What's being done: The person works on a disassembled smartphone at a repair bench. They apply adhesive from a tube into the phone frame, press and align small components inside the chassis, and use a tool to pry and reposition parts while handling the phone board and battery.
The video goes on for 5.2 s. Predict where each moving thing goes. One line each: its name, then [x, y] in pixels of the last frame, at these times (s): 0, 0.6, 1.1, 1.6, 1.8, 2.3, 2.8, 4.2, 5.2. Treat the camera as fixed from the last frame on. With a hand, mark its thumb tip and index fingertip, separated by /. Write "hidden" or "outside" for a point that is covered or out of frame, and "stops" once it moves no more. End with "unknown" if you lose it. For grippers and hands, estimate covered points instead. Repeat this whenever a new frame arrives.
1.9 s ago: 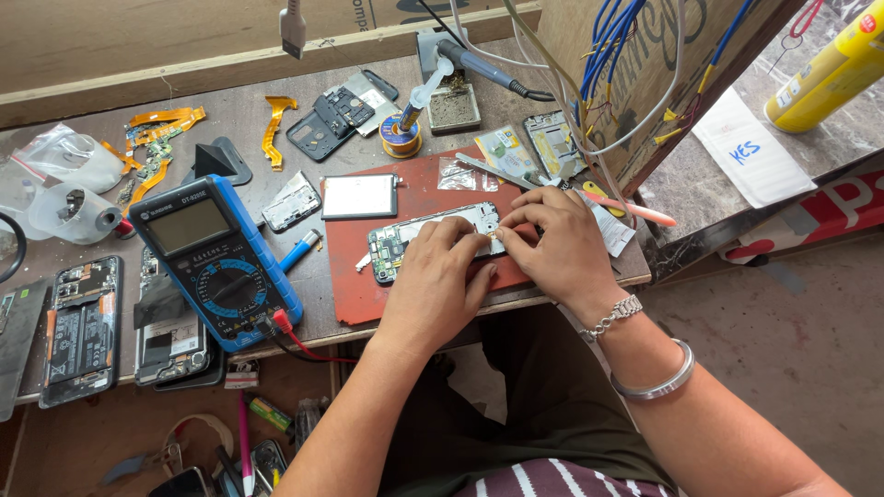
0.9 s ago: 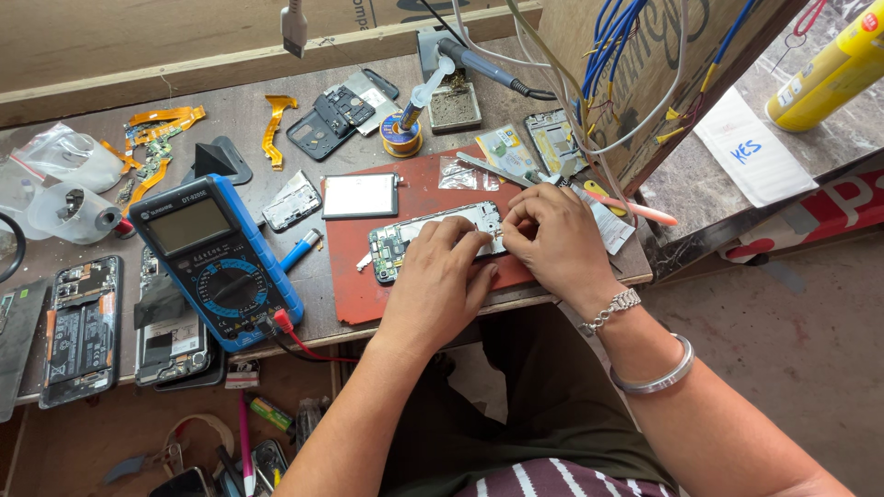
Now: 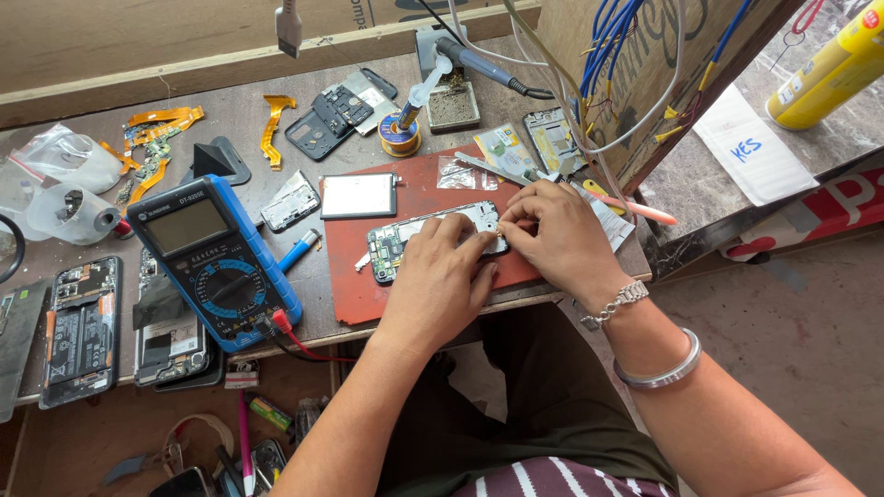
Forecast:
right hand: [506, 227]/[512, 224] [514, 240]/[504, 226] [515, 244]/[499, 231] [515, 247]/[500, 231] [516, 246]/[503, 231] [514, 249]/[501, 231] [512, 242]/[503, 236] [526, 244]/[506, 227] [529, 247]/[505, 232]

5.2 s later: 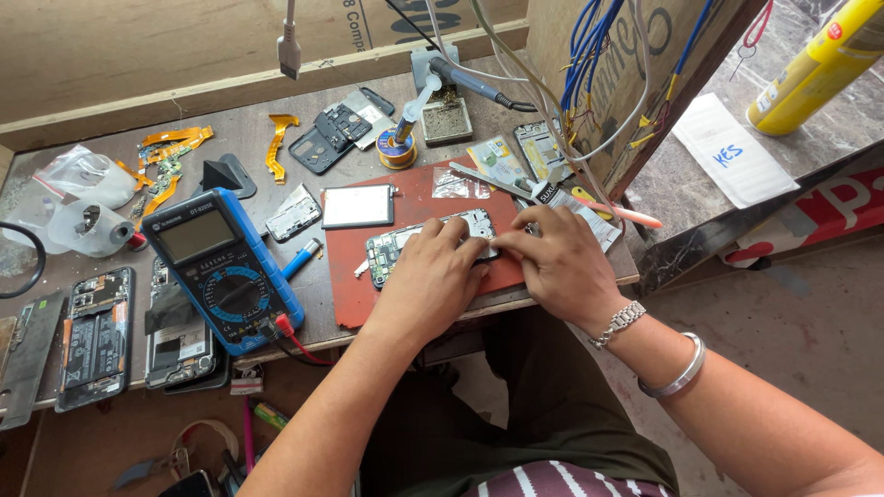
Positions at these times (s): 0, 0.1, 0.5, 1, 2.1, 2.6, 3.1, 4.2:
right hand: [524, 253]/[500, 240] [523, 253]/[500, 245] [520, 249]/[498, 232] [523, 250]/[496, 227] [528, 244]/[508, 222] [524, 254]/[500, 243] [520, 253]/[500, 245] [531, 247]/[511, 235]

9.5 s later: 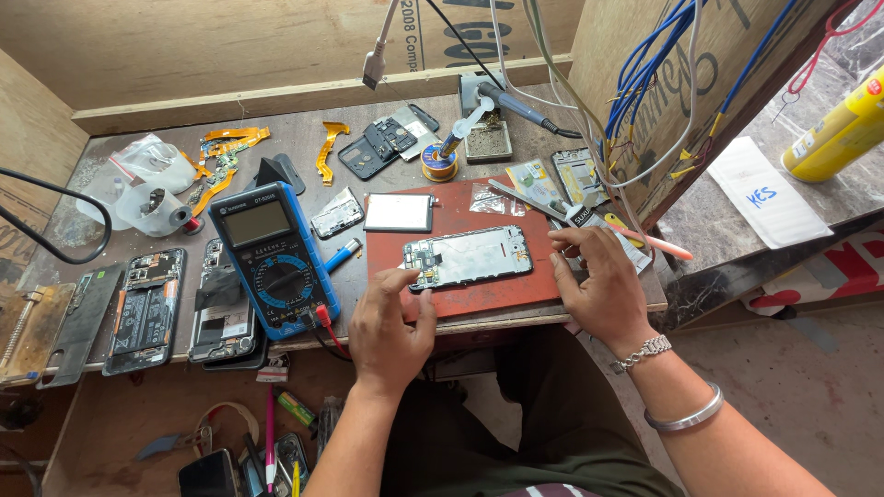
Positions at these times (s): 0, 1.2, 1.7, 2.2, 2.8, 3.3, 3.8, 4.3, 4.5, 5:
white adhesive tube with black label: [619, 244] [619, 244] [619, 244] [619, 244] [619, 244] [619, 244] [619, 244] [619, 244] [619, 244] [601, 229]
left hand: [425, 293]/[413, 271] [458, 285]/[448, 284] [459, 289]/[451, 284] [458, 285]/[447, 285] stops
right hand: [554, 257]/[556, 237] [554, 259]/[554, 239] [554, 260]/[554, 240] [595, 245]/[601, 235] [576, 250]/[570, 233] [557, 238]/[563, 235] [565, 253]/[572, 250] [607, 220]/[602, 206] [625, 216]/[614, 217] [582, 239]/[607, 212]

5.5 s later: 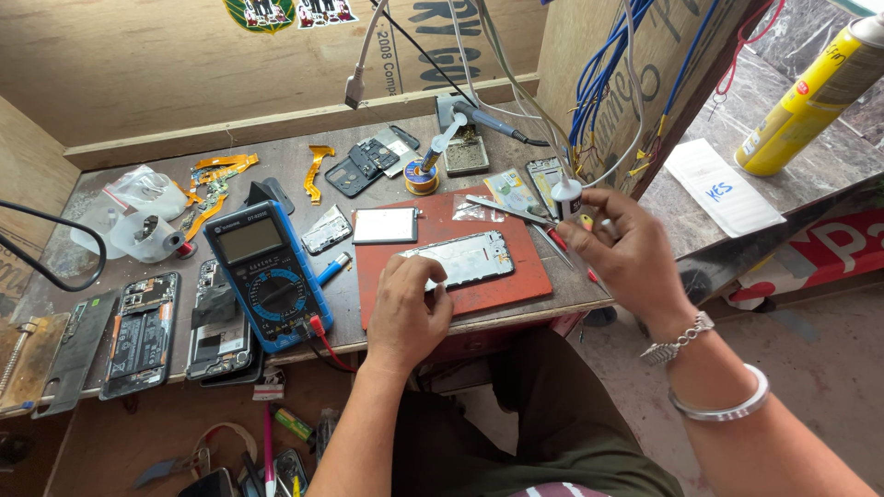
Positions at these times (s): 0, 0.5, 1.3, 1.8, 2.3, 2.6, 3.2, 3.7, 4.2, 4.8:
white adhesive tube with black label: [570, 210] [470, 290] [459, 285] [460, 284] [460, 283] [463, 284] [466, 284] [453, 285] [452, 304] [472, 302]
small white tube cap: hidden hidden [514, 241] [512, 245] [496, 247] [497, 254] [501, 255] [493, 234] [480, 232] [467, 221]
left hand: [440, 290]/[438, 281] [472, 316]/[457, 283] [464, 301]/[452, 293] [464, 301]/[452, 291] [464, 301]/[453, 293] [462, 302]/[453, 293] [464, 303]/[455, 295] [455, 299]/[444, 297] [456, 304]/[429, 314] [473, 330]/[435, 319]
right hand: [563, 233]/[572, 207] [476, 290]/[491, 273] [528, 237]/[518, 229] [526, 241]/[516, 233] [512, 242]/[502, 235] [507, 249]/[502, 241] [486, 243]/[524, 259] [517, 248]/[496, 260] [457, 328]/[452, 317] [490, 310]/[485, 274]

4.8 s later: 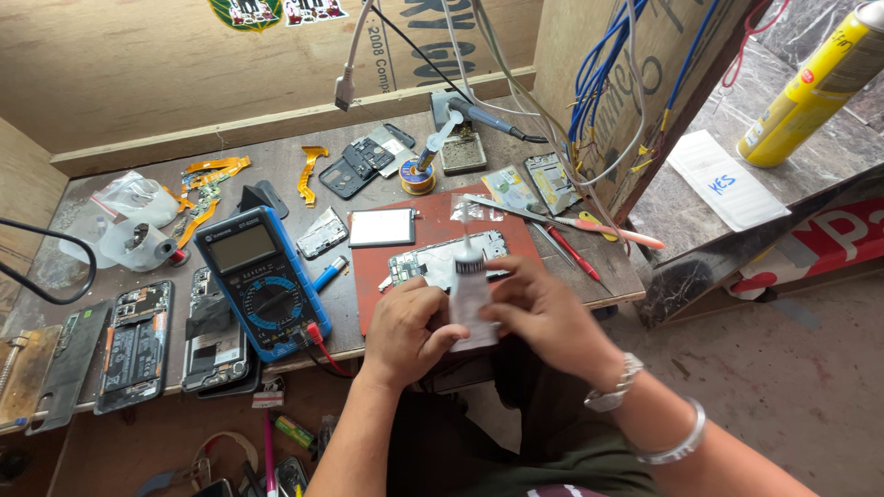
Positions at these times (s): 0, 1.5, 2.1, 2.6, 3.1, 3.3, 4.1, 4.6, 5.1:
white adhesive tube with black label: [472, 304] [585, 231] stops
small white tube cap: [466, 221] [546, 178] stops
left hand: [474, 332]/[435, 321] [443, 287]/[437, 269] [442, 303]/[447, 257] [391, 294]/[386, 252] [437, 295]/[429, 252] [443, 296]/[435, 255] [441, 294]/[438, 275] [447, 293]/[441, 276] [446, 294]/[445, 273]
right hand: [490, 310]/[485, 274] [542, 277]/[538, 259] [479, 295]/[470, 274] [479, 292]/[475, 271] [476, 292]/[473, 275] [476, 294]/[471, 275] [476, 293]/[472, 276] [477, 294]/[473, 277] [521, 261]/[513, 254]

